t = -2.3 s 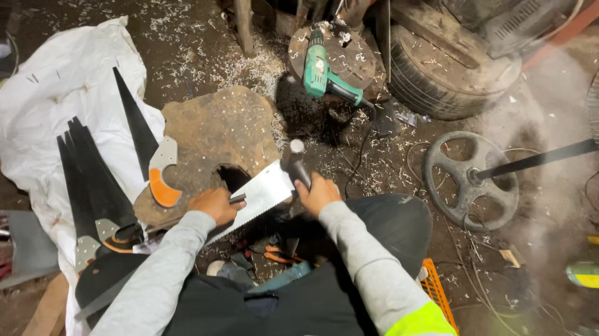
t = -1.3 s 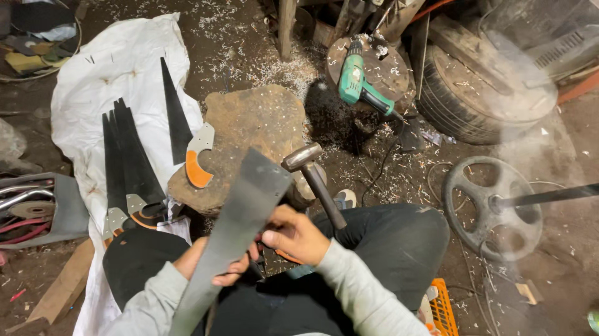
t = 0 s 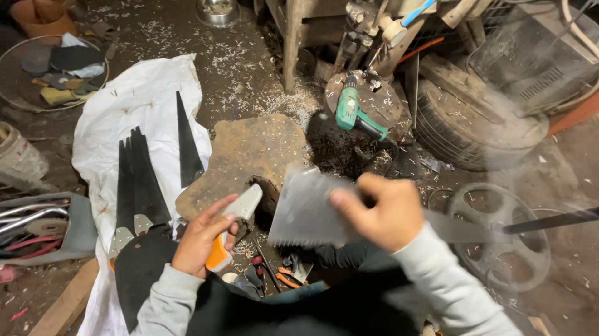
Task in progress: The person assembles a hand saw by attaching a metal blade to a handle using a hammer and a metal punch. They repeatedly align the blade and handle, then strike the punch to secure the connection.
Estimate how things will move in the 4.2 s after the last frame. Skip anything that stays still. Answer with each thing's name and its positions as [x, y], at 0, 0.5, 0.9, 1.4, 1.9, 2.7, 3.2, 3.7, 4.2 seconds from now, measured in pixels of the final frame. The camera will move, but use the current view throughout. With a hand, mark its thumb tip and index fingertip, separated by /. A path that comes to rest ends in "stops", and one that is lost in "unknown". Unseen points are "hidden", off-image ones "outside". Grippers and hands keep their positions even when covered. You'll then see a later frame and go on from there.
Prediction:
shiny steel saw blade: [360, 215] [346, 251] [345, 254] [367, 251] [374, 257] [372, 252] [411, 187] [419, 179] [423, 170]
orange and grey saw handle: [229, 224] [228, 239] [231, 239] [241, 250] [252, 258] [249, 261] [232, 209] [235, 202] [244, 195]
left hand: [230, 218]/[233, 197] [235, 230]/[243, 206] [239, 230]/[246, 207] [256, 249]/[269, 220] [268, 259]/[285, 231] [264, 261]/[282, 233] [248, 223]/[265, 177] [252, 217]/[270, 171] [262, 210]/[280, 164]
right hand: [336, 197]/[366, 202] [299, 239]/[328, 238] [300, 241]/[331, 242] [310, 241]/[339, 236] [308, 260]/[349, 250] [304, 254]/[348, 246] [314, 196]/[362, 190] [320, 187]/[374, 183] [329, 178]/[367, 171]

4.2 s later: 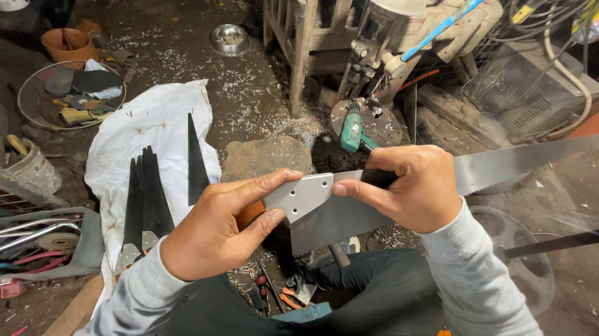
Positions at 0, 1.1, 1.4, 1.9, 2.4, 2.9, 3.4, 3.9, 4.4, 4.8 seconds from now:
shiny steel saw blade: [426, 182] [342, 223] [242, 195] [230, 191] [238, 188] stops
orange and grey saw handle: [266, 201] [231, 295] [178, 289] [189, 262] [199, 253] stops
clear plastic bottle: hidden hidden hidden [406, 276] [513, 207] [339, 245] [333, 249] [337, 251] [332, 257] [333, 257]
left hand: [279, 217]/[296, 175] [255, 269]/[268, 266] [192, 263]/[199, 255] [199, 231]/[196, 231] [203, 213]/[196, 207] [257, 216]/[288, 219] [248, 221]/[282, 219] [244, 221]/[279, 217] [242, 221]/[279, 214] [244, 222]/[282, 212]
right hand: [340, 188]/[374, 182] [316, 231]/[330, 208] [447, 236]/[446, 234] [394, 265]/[414, 263] [477, 202]/[521, 188] [302, 267]/[294, 234] [300, 270]/[298, 230] [302, 273]/[302, 230] [301, 274]/[307, 235] [302, 275]/[311, 237]

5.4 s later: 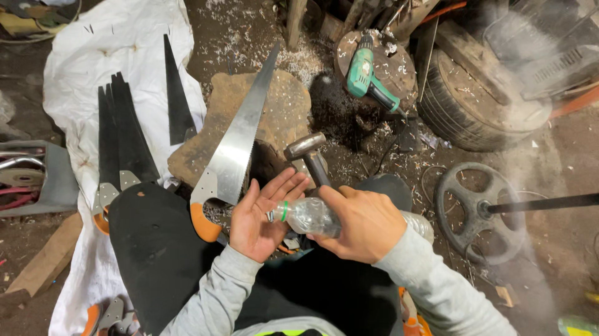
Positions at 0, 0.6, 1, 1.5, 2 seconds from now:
clear plastic bottle: [352, 221] [349, 222] [401, 198] [430, 207] hidden
bunch of small metal rivets: [271, 216] [271, 213] [262, 222] [273, 227] [280, 225]
left hand: [252, 178]/[294, 170] [252, 176]/[295, 169] [257, 197]/[277, 196] [264, 217]/[283, 210] [267, 209]/[294, 209]
right hand: [314, 238]/[325, 200] [312, 238]/[323, 200] [384, 208]/[399, 174] [413, 201]/[435, 202] [396, 227]/[413, 226]

